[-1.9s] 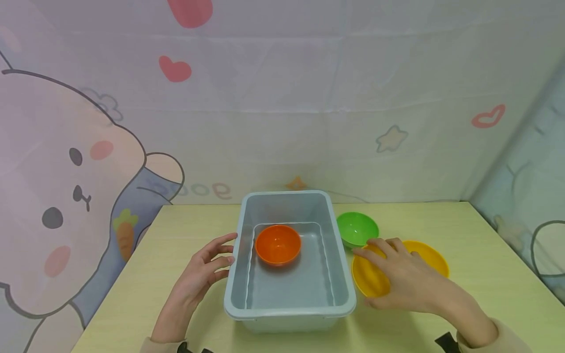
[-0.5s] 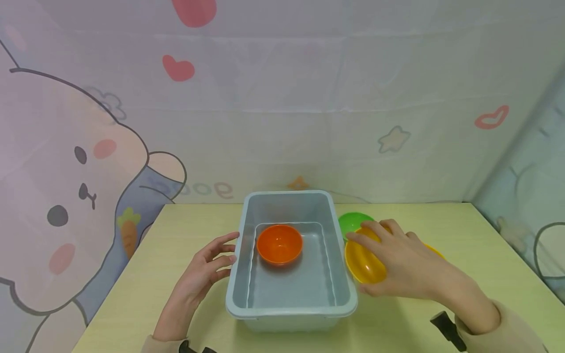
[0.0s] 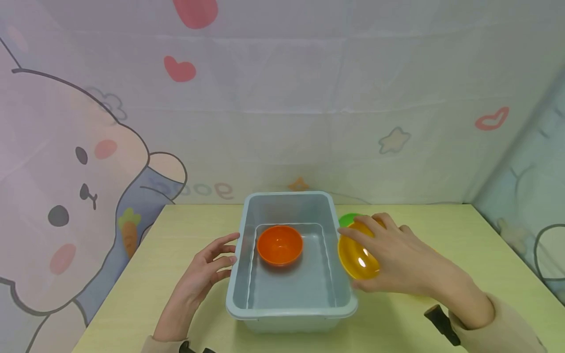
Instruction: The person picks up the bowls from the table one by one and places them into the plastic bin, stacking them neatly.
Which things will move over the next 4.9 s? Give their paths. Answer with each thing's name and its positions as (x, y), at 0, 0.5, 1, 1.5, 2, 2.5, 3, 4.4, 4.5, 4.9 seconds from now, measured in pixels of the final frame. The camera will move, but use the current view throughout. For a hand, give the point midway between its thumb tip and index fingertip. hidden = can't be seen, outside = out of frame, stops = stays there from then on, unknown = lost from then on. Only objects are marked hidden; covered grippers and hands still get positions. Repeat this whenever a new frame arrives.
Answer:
yellow plastic bowl: (363, 250) (353, 245) (340, 235) (326, 228) (309, 223) (298, 219) (289, 217) (277, 227) stops
right hand: (339, 252) (331, 248) (319, 239) (308, 231) (293, 225) (283, 222) (273, 219) (258, 224) stops

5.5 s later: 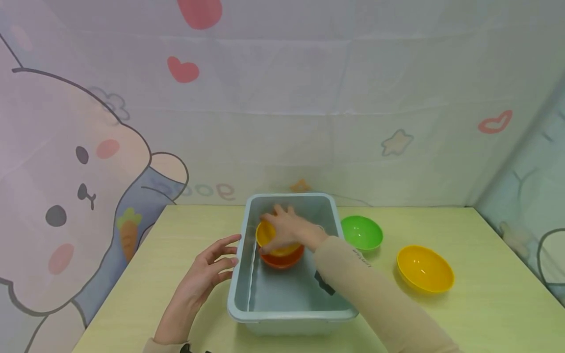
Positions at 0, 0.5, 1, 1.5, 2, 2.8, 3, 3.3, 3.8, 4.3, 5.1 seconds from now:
right hand: (260, 230) (261, 234) (261, 236) (261, 237) (262, 239) (265, 236) (265, 236) (266, 236) (265, 235) (271, 230) (284, 227)

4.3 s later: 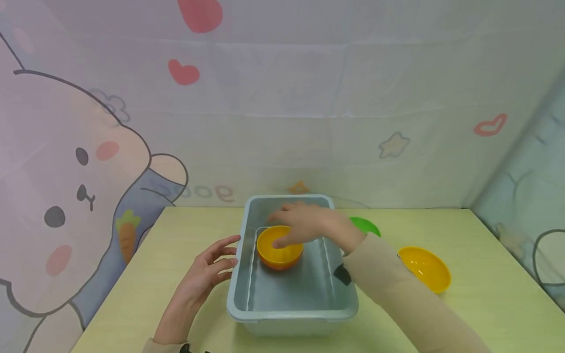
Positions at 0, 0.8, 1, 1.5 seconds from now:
right hand: (270, 230) (283, 228) (289, 225) (303, 224)

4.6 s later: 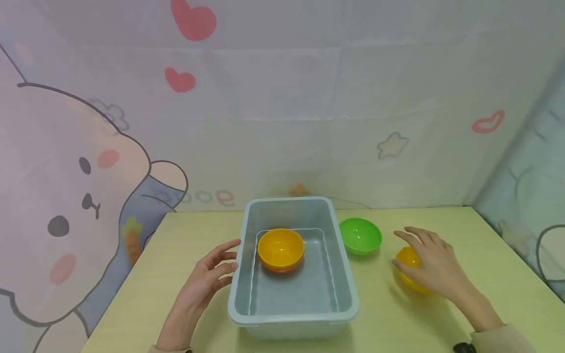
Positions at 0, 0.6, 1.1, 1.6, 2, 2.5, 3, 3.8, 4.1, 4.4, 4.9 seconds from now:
yellow plastic bowl: (423, 270) (423, 270) (423, 270) (423, 270) (423, 270) (423, 270) (421, 269) (412, 259) (409, 254) (403, 250) (392, 239)
right hand: (386, 242) (393, 250) (394, 253) (393, 256) (393, 256) (393, 256) (391, 256) (383, 249) (380, 247) (375, 243) (366, 237)

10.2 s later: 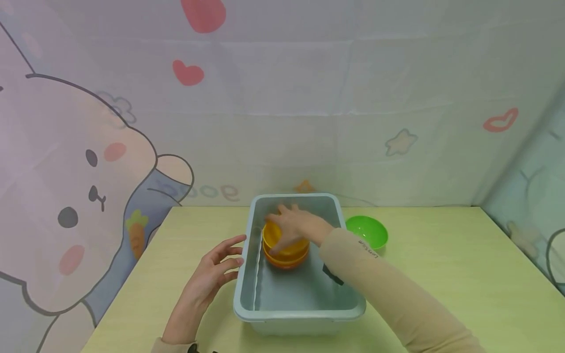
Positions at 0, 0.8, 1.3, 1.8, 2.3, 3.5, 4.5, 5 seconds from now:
right hand: (267, 231) (269, 234) (267, 235) (267, 234) (270, 234) (284, 224) (310, 206) (324, 201)

